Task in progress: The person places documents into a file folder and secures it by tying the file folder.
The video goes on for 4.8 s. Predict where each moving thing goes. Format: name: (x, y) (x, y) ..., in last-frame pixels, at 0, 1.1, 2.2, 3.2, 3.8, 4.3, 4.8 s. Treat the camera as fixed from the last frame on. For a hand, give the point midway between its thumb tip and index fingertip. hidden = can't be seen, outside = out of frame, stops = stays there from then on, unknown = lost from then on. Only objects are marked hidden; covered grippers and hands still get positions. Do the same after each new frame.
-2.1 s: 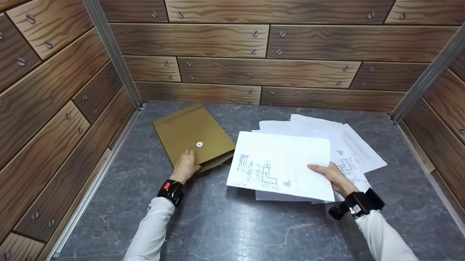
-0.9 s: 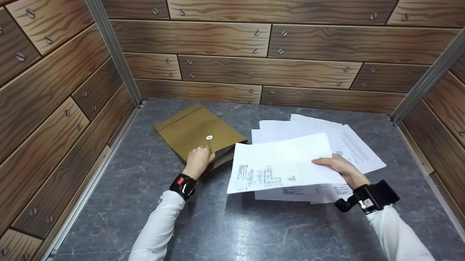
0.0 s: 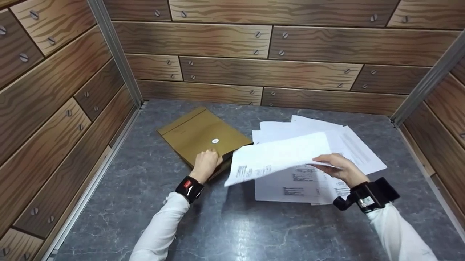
brown string-tie file folder: (204, 138) (207, 137) (210, 137) (212, 137) stops
white sheet with technical drawing: (280, 156) (275, 150) (261, 163) (244, 158) (236, 154) stops
left hand: (225, 160) (230, 157) (232, 152) stops
right hand: (318, 162) (310, 162) (286, 164) (277, 169) (263, 168) (255, 165) (249, 163)

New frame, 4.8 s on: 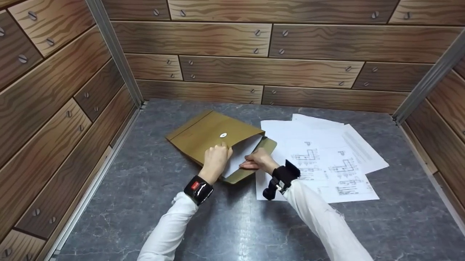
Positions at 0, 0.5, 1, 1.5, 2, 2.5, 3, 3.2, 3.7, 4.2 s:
brown string-tie file folder: (214, 138) (213, 138) (203, 137) (199, 137) stops
white sheet with technical drawing: (234, 151) (232, 151) (221, 151) hidden hidden hidden hidden hidden hidden hidden
white sheet with technical drawing: (291, 151) (291, 151) (291, 151) (291, 151) (291, 151) (291, 151) (290, 151) (290, 150) (286, 140) (269, 143)
left hand: (234, 153) (233, 153) (214, 153) (210, 161) (216, 164) (240, 164) (248, 167) (248, 166) (251, 160) (252, 153)
right hand: (250, 162) (250, 161) (268, 161) (290, 164) (335, 158) (325, 165) (319, 165) (319, 162) (313, 156) (301, 157)

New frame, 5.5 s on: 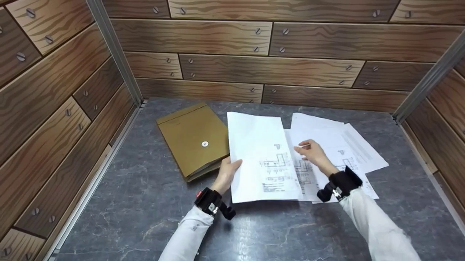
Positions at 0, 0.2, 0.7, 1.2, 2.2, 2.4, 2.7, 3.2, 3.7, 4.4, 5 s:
white sheet with technical drawing: (261, 156) (262, 158) (271, 162) (274, 163) (282, 155) (284, 150) (287, 143) (289, 135) (288, 131) (294, 141) (291, 143)
left hand: (248, 159) (250, 161) (258, 165) (259, 167) (247, 161) (234, 156) (222, 155) (214, 161) (214, 157) (228, 152) (229, 150)
right hand: (302, 149) (298, 137) (282, 122) (280, 124) (301, 132) (309, 131) (319, 131) (324, 131) (324, 131) (326, 142) (326, 144)

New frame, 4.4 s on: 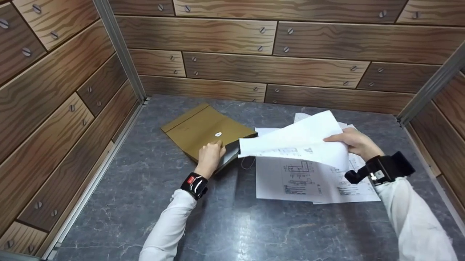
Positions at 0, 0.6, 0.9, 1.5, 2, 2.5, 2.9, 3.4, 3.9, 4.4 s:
brown string-tie file folder: (208, 134) (209, 133) (208, 134) (209, 134) (212, 136) (211, 136) (212, 136) (215, 137) stops
white sheet with technical drawing: (296, 141) (293, 143) (282, 146) (268, 150) (252, 151) (247, 151) (243, 150) stops
left hand: (229, 151) (231, 149) (232, 149) (236, 149) (241, 152) (237, 153) (239, 149) stops
right hand: (328, 143) (328, 145) (321, 150) (300, 151) (283, 151) (277, 160) (271, 159) (262, 164) (255, 166) (250, 163)

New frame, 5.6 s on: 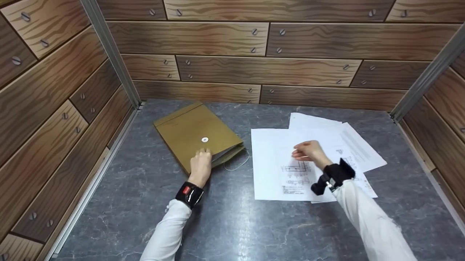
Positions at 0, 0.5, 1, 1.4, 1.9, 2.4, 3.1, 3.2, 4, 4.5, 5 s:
white sheet with technical drawing: (282, 163) (282, 163) (282, 163) (282, 162) (283, 158) (281, 154) (266, 161) (266, 161) (265, 167) (275, 170) (275, 169)
left hand: (215, 158) (238, 161) (244, 164) (245, 166) (243, 165) (247, 157) (254, 161) (254, 163) (255, 168) (263, 171) (264, 170)
right hand: (300, 152) (317, 155) (308, 159) (309, 158) (309, 155) (306, 154) (290, 158) (290, 159) (290, 127) (275, 128) (282, 140)

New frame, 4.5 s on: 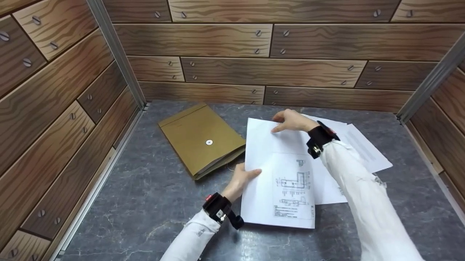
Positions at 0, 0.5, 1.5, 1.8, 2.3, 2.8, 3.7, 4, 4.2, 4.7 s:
white sheet with technical drawing: (278, 171) (278, 170) (290, 165) (292, 158) (292, 155) (291, 153) (282, 148) (278, 148) (276, 148) (267, 151)
left hand: (267, 171) (267, 171) (239, 154) (229, 156) (221, 156) (219, 160) (233, 155) (235, 154) (236, 153) (239, 152)
right hand: (278, 129) (285, 141) (316, 143) (322, 146) (324, 149) (323, 149) (316, 152) (314, 154) (312, 154) (299, 154)

